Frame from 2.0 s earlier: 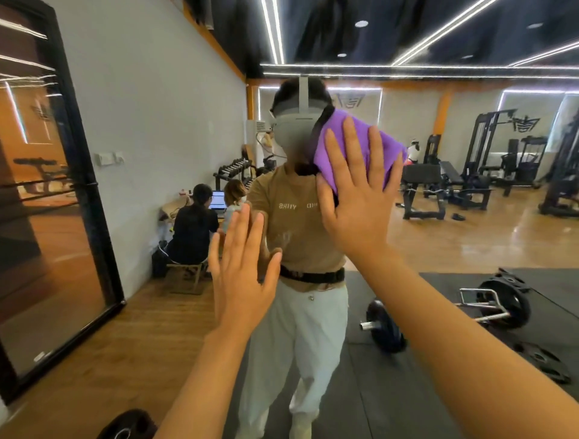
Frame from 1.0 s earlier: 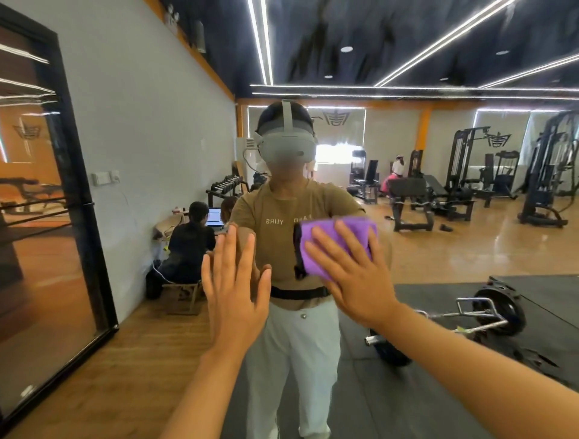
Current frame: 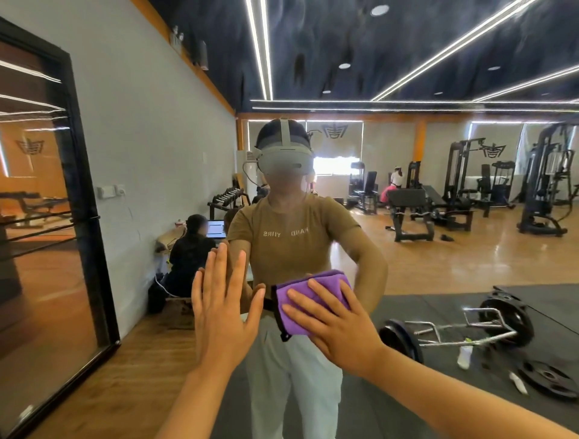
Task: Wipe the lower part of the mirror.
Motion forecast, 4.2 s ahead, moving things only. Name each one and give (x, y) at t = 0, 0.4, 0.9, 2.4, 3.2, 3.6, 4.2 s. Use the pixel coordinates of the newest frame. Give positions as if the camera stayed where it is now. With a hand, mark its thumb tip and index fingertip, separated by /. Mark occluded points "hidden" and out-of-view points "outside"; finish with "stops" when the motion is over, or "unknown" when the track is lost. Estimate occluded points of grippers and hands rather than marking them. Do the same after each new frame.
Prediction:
purple cleaning cloth: (312, 303) (365, 147) (317, 307) (254, 275) (225, 269) (204, 234) (166, 293)
left hand: (258, 286)/(235, 247) (254, 289)/(236, 248) (250, 291)/(212, 246) (192, 297)/(174, 259) (169, 293)/(157, 259) (152, 298)/(147, 261) (94, 293)/(78, 253)
right hand: (304, 329)/(286, 301) (346, 164)/(349, 126) (316, 332)/(293, 306) (246, 300)/(227, 270) (218, 299)/(196, 265) (198, 263)/(174, 232) (158, 320)/(135, 287)

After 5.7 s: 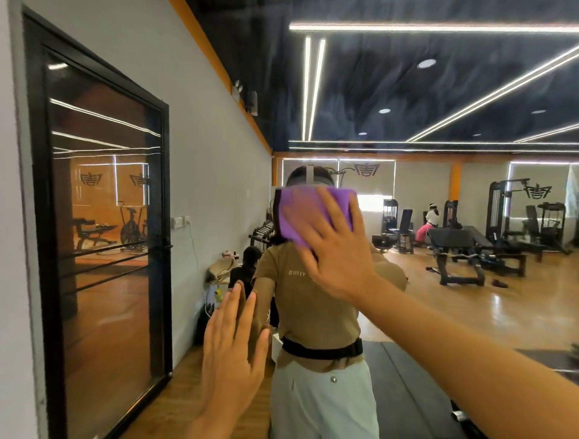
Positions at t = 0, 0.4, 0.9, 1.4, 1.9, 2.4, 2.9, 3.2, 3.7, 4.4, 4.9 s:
purple cleaning cloth: (316, 215) (296, 262) (278, 252) (312, 261) (318, 387) (375, 274) (383, 390) (419, 260) (456, 393) (452, 335) (495, 223)
left hand: (269, 328)/(251, 287) (259, 331)/(249, 291) (236, 330)/(224, 291) (254, 347)/(228, 297) (269, 380)/(247, 332) (295, 382)/(260, 338) (306, 376)/(264, 335) (334, 374)/(307, 332) (389, 378)/(342, 338) (414, 361)/(365, 327) (412, 356)/(365, 325)
right hand: (297, 238)/(293, 200) (289, 285)/(268, 255) (260, 274)/(253, 237) (296, 281)/(288, 244) (305, 415)/(292, 379) (354, 293)/(354, 258) (371, 414)/(357, 376) (395, 278)/(400, 244) (432, 416)/(429, 376) (429, 355)/(428, 318) (465, 242)/(467, 206)

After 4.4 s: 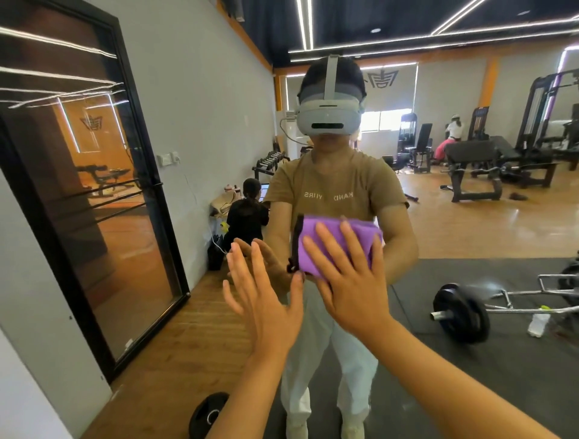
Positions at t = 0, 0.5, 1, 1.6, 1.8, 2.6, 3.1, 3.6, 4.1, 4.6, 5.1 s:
purple cleaning cloth: (337, 247) (377, 115) (378, 285) (413, 232) (413, 291) (490, 124) (454, 241) (542, 84) (555, 181) (564, 199) outside
left hand: (298, 272)/(252, 244) (295, 269)/(251, 242) (323, 270)/(283, 244) (349, 259)/(316, 226) (348, 263)/(316, 227) (368, 247)/(345, 210) (380, 240)/(346, 209) (385, 239)/(349, 208) (434, 246)/(404, 209) (456, 239)/(421, 204) (464, 245)/(432, 204)
right hand: (315, 266)/(313, 231) (343, 144)/(345, 96) (363, 306)/(351, 276) (387, 254)/(389, 217) (391, 310)/(384, 275) (457, 130)/(446, 96) (433, 261)/(400, 248) (506, 89)/(503, 47) (530, 194)/(495, 182) (537, 208)/(512, 185) outside

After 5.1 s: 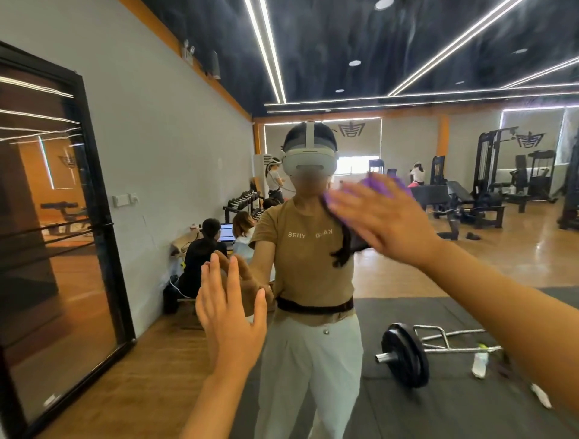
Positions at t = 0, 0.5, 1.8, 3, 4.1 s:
purple cleaning cloth: (366, 205) (364, 306) (395, 230) (352, 371) (307, 383)
left hand: (261, 290)/(230, 256) (260, 289)/(229, 257) (280, 329)/(253, 290) (278, 361)/(255, 326) (243, 396)/(216, 365)
right hand: (349, 213)/(332, 194) (352, 321)/(326, 308) (370, 233)/(369, 204) (330, 372)/(321, 347) (293, 389)/(274, 368)

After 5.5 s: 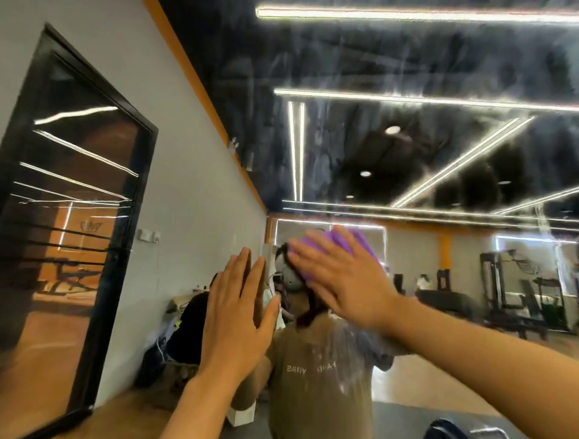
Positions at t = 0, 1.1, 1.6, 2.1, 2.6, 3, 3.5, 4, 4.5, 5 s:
purple cleaning cloth: (330, 261) (282, 285) (276, 164) (214, 240) (208, 207) (202, 281) (215, 256) (230, 278) (249, 341) (294, 257)
left hand: (276, 296)/(256, 251) (218, 301)/(201, 258) (171, 278)/(150, 238) (147, 283)/(147, 250) (142, 270)/(136, 237) (137, 310)/(128, 272) (140, 322)/(132, 284) (136, 354)/(132, 317) (176, 357)/(144, 314) (221, 371)/(198, 327)
right hand: (309, 278)/(291, 251) (265, 307)/(242, 290) (248, 167)/(247, 145) (191, 258)/(174, 240) (179, 217)/(174, 194) (178, 304)/(164, 282) (184, 274)/(181, 242) (203, 293)/(192, 265) (221, 360)/(209, 322) (270, 266)/(260, 239)

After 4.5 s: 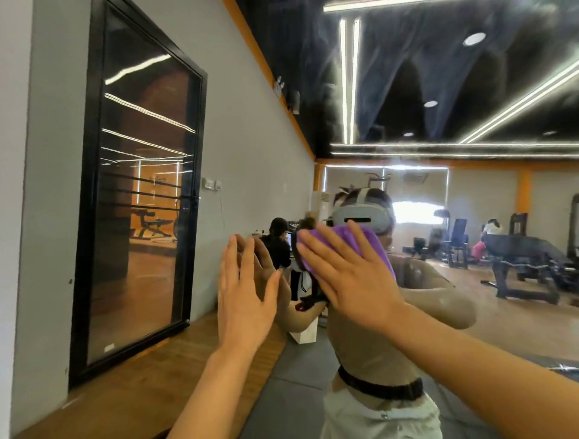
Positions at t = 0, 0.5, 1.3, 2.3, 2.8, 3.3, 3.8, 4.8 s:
purple cleaning cloth: (343, 258) (388, 177) (428, 207) (570, 130) (563, 310) outside outside outside
left hand: (279, 270)/(247, 232) (319, 282)/(296, 244) (359, 286)/(342, 249) (440, 282)/(418, 241) (479, 285)/(459, 240) (539, 280)/(500, 230) (543, 284)/(500, 235) (563, 325)/(528, 268)
right hand: (318, 274)/(303, 241) (362, 186)/(349, 160) (409, 216)/(390, 189) (534, 140)/(516, 103) (537, 335)/(502, 301) outside outside/(575, 297) outside

